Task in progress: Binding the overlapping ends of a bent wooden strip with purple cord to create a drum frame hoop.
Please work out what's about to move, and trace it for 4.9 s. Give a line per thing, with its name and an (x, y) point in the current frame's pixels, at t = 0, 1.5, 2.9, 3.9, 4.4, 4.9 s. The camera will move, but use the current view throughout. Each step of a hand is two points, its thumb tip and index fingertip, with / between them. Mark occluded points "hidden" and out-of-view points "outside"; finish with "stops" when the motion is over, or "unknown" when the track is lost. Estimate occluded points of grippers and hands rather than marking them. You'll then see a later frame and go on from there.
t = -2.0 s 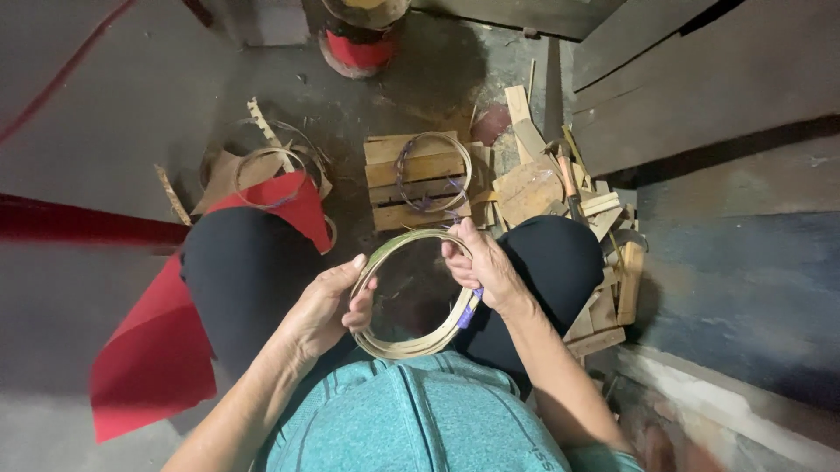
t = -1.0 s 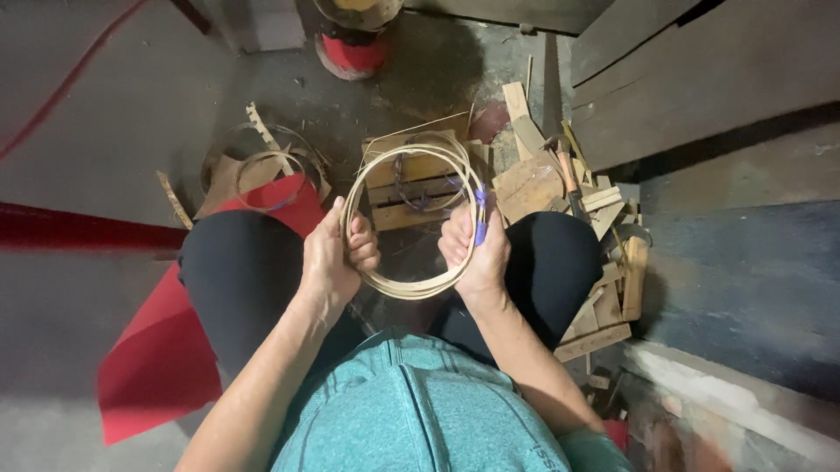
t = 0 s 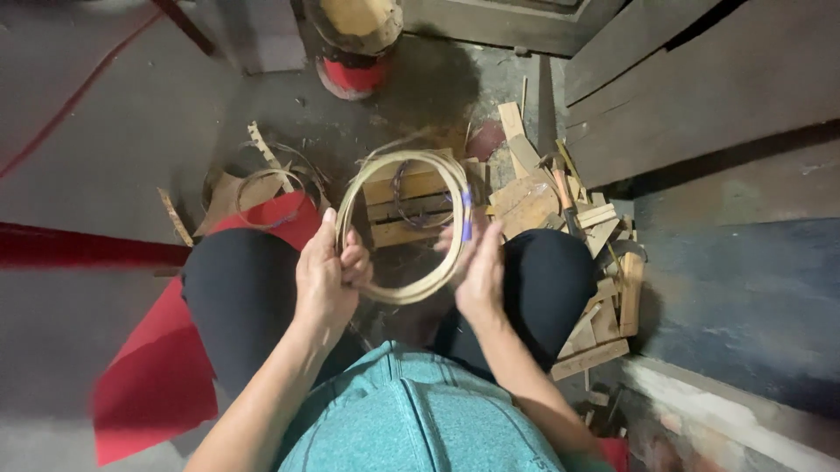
coiled bamboo hoop with a short purple binding: (404, 227) (407, 287) (402, 269) (413, 142) (343, 126) (320, 123)
bamboo hoop wrapped in purple cord: (429, 191) (429, 191) (429, 191) (429, 191) (433, 193) (448, 176)
left hand: (325, 210)/(349, 244) (351, 244)/(363, 285) (352, 231)/(364, 262) (332, 122)/(367, 149) (265, 125)/(303, 141) (248, 129)/(288, 142)
right hand: (503, 222)/(454, 224) (475, 213)/(456, 252) (418, 214)/(409, 212) (455, 157)/(453, 144) (461, 182)/(470, 182) (477, 173)/(480, 176)

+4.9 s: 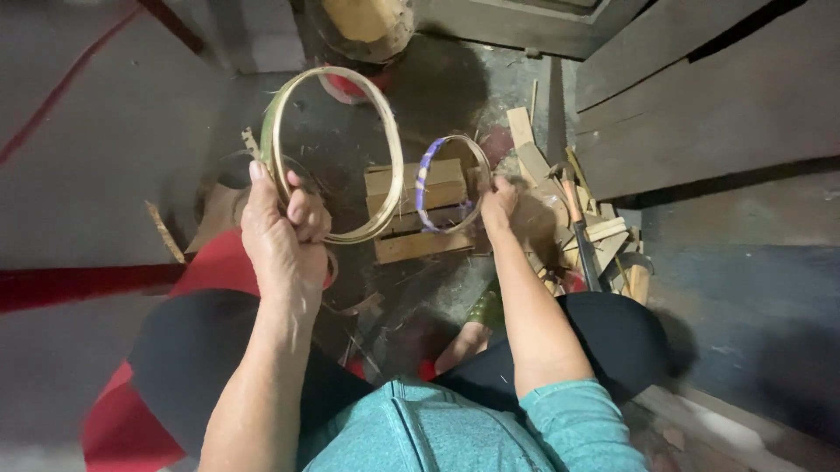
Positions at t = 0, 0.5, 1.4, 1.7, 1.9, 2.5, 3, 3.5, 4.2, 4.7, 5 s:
coiled bamboo hoop with a short purple binding: (332, 155) (361, 161) (412, 172) (407, 172) (379, 172) (368, 171) (436, 228) (454, 323) (470, 313) (447, 319) (432, 301)
bamboo hoop wrapped in purple cord: (453, 184) (480, 150) (421, 178) (425, 170) (446, 149) (435, 202) stops
left hand: (252, 163)/(297, 176) (283, 160)/(319, 176) (341, 163)/(368, 188) (335, 161)/(363, 187) (313, 163)/(342, 175) (279, 174)/(318, 194) (366, 187)/(382, 228) (428, 247)/(435, 289) (428, 249)/(442, 257) (404, 284)/(406, 281) (402, 257)/(407, 252)
right hand: (484, 183)/(488, 186) (513, 151)/(509, 162) (479, 156)/(475, 160) (482, 157)/(476, 153) (490, 157)/(485, 151) (467, 210)/(466, 219) (521, 131)/(478, 128) (476, 258)/(458, 247) (530, 254)/(508, 247) (504, 269)/(486, 254) (487, 253)/(473, 240)

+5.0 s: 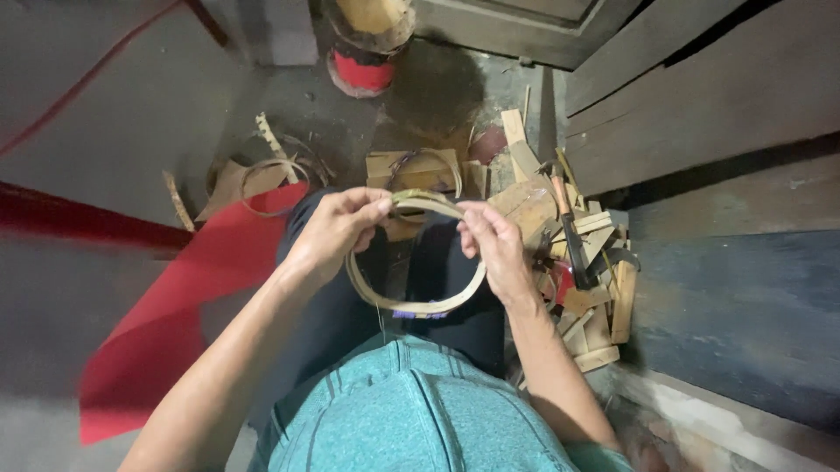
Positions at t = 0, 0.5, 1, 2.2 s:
coiled bamboo hoop with a short purple binding: (416, 253) (417, 246) (415, 259) (415, 225)
left hand: (389, 204)/(395, 205) (393, 194)/(394, 201) (408, 224)/(402, 215) (379, 190)/(385, 198)
right hand: (468, 213)/(456, 204) (465, 205)/(458, 203) (449, 213)/(442, 201) (423, 183)/(420, 180)

